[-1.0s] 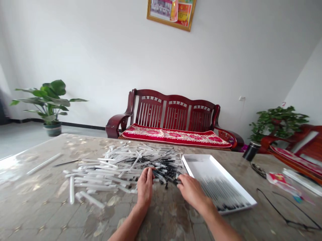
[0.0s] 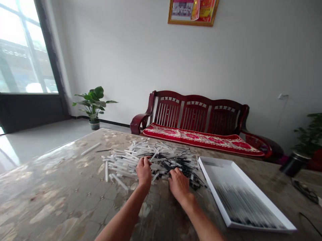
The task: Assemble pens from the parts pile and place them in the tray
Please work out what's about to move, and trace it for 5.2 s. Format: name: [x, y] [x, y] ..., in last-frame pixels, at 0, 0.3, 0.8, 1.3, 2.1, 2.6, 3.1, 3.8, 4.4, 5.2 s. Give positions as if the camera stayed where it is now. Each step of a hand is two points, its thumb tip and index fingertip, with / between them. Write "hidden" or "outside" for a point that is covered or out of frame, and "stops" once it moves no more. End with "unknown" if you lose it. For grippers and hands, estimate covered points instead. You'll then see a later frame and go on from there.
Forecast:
translucent white pen barrel: [153, 159] [154, 161] [159, 165] [164, 166] [164, 170] [159, 167] [159, 166] [165, 173] [165, 168] [167, 167]
right hand: [171, 179]/[170, 177] [168, 173]/[167, 171] [164, 168]/[165, 169] [171, 172]/[167, 170] [194, 184]/[191, 184] [186, 174]/[184, 175] [183, 176]/[179, 176] [178, 170]/[176, 162] [194, 180]/[188, 178] [178, 168]/[179, 168]

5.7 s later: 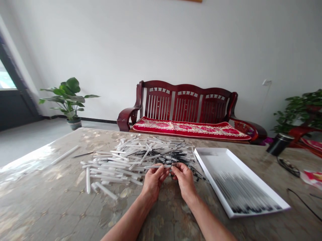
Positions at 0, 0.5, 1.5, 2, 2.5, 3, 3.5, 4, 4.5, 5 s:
translucent white pen barrel: [163, 167] [164, 167] [164, 168] [165, 168] [165, 168] [157, 164] [167, 159] [177, 165] stops
left hand: [164, 165]/[161, 166] [167, 166]/[163, 167] [167, 167]/[164, 168] [168, 167]/[164, 168] [168, 167]/[164, 169] [163, 163]/[163, 168] [167, 167]/[168, 167] [168, 172]/[171, 170] [166, 172]/[170, 171] [165, 171]/[168, 168]
right hand: [172, 166]/[172, 166] [176, 164]/[174, 173] [175, 166]/[174, 172] [176, 166]/[175, 175] [174, 167]/[174, 175] [191, 163]/[188, 165] [190, 170]/[187, 169] [187, 159]/[185, 159] [180, 162]/[180, 163] [181, 161]/[179, 158]

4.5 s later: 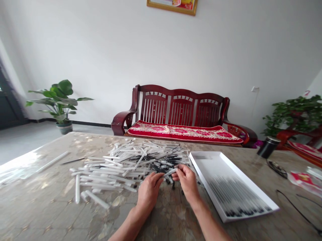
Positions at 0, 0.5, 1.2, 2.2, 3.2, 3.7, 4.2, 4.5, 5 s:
translucent white pen barrel: [171, 172] [170, 171] [193, 157] [204, 159] stops
translucent white pen barrel: hidden hidden hidden hidden hidden hidden [163, 160] [164, 166] [159, 168]
left hand: [161, 178]/[165, 176] [160, 176]/[163, 173] [154, 176]/[155, 165] [154, 176]/[158, 172] [153, 182]/[156, 185] [152, 183]/[156, 183] [155, 173]/[156, 171] [158, 170]/[157, 172] [157, 170]/[155, 169]
right hand: [175, 166]/[175, 168] [176, 166]/[174, 163] [195, 162]/[192, 161] [211, 161]/[208, 159] [160, 175]/[158, 175] [151, 172]/[149, 171] [160, 162]/[161, 161] [162, 167]/[165, 167] [170, 165]/[170, 165]

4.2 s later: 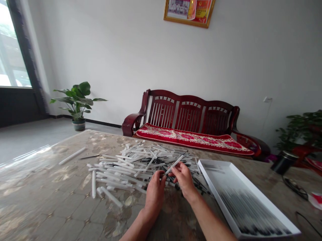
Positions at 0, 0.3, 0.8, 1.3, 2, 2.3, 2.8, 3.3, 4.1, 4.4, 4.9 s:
translucent white pen barrel: [174, 165] [176, 171] [171, 172] [158, 175] [155, 173] [153, 172] [153, 172] [154, 172] [169, 179] [171, 180] [165, 177]
left hand: [166, 177]/[166, 175] [170, 174]/[168, 176] [169, 174]/[166, 173] [160, 171]/[159, 173] [157, 171]/[156, 172] [156, 171]/[155, 172] [155, 170]/[155, 171] [155, 171]/[156, 172] [172, 178]/[170, 180] [171, 178]/[170, 180] [168, 177]/[166, 177]
right hand: [171, 166]/[172, 166] [175, 171]/[176, 172] [182, 170]/[180, 170] [178, 179]/[176, 179] [191, 173]/[188, 172] [193, 172]/[190, 172] [190, 174]/[187, 175] [190, 174]/[186, 175] [178, 184]/[181, 182] [183, 187]/[183, 184] [185, 195]/[182, 195]

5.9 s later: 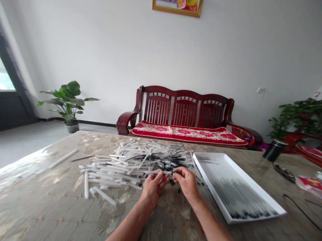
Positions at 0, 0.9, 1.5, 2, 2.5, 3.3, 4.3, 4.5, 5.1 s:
translucent white pen barrel: [160, 173] [160, 172] [162, 174] [162, 174] [162, 174] [164, 180] [165, 173] stops
left hand: [163, 172]/[160, 172] [165, 172]/[162, 173] [166, 173]/[163, 174] [166, 172]/[163, 174] [166, 173]/[163, 174] [169, 172]/[172, 185] [159, 169]/[160, 170] [157, 169]/[157, 169] [161, 170]/[160, 172]
right hand: [172, 171]/[173, 173] [175, 171]/[173, 175] [176, 170]/[175, 180] [174, 171]/[174, 180] [174, 171]/[175, 181] [178, 167]/[179, 179] [179, 176]/[177, 175] [177, 174]/[174, 173] [174, 176]/[171, 175]

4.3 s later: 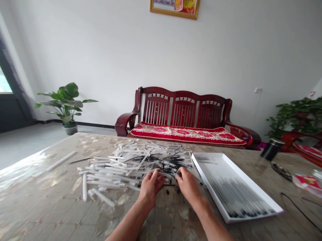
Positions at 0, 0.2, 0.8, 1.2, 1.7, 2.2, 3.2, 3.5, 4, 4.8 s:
translucent white pen barrel: [164, 174] [165, 173] [165, 174] [164, 174] [195, 156] [210, 163] [205, 161] hidden hidden hidden
translucent white pen barrel: hidden hidden hidden hidden hidden hidden hidden hidden [147, 172] [164, 173]
left hand: [158, 170]/[158, 171] [156, 169]/[156, 170] [160, 170]/[158, 173] [162, 171]/[160, 171] [175, 191]/[175, 189] [172, 189]/[175, 190] [169, 187]/[172, 187] [170, 193]/[176, 193] [171, 191]/[177, 180] [164, 173]/[165, 174]
right hand: [178, 176]/[176, 175] [176, 175]/[173, 174] [173, 176]/[170, 176] [171, 177]/[168, 178] [195, 160]/[191, 158] [222, 167]/[218, 167] [212, 162]/[210, 159] [192, 161]/[189, 161] [146, 174]/[145, 172] [170, 173]/[168, 176]

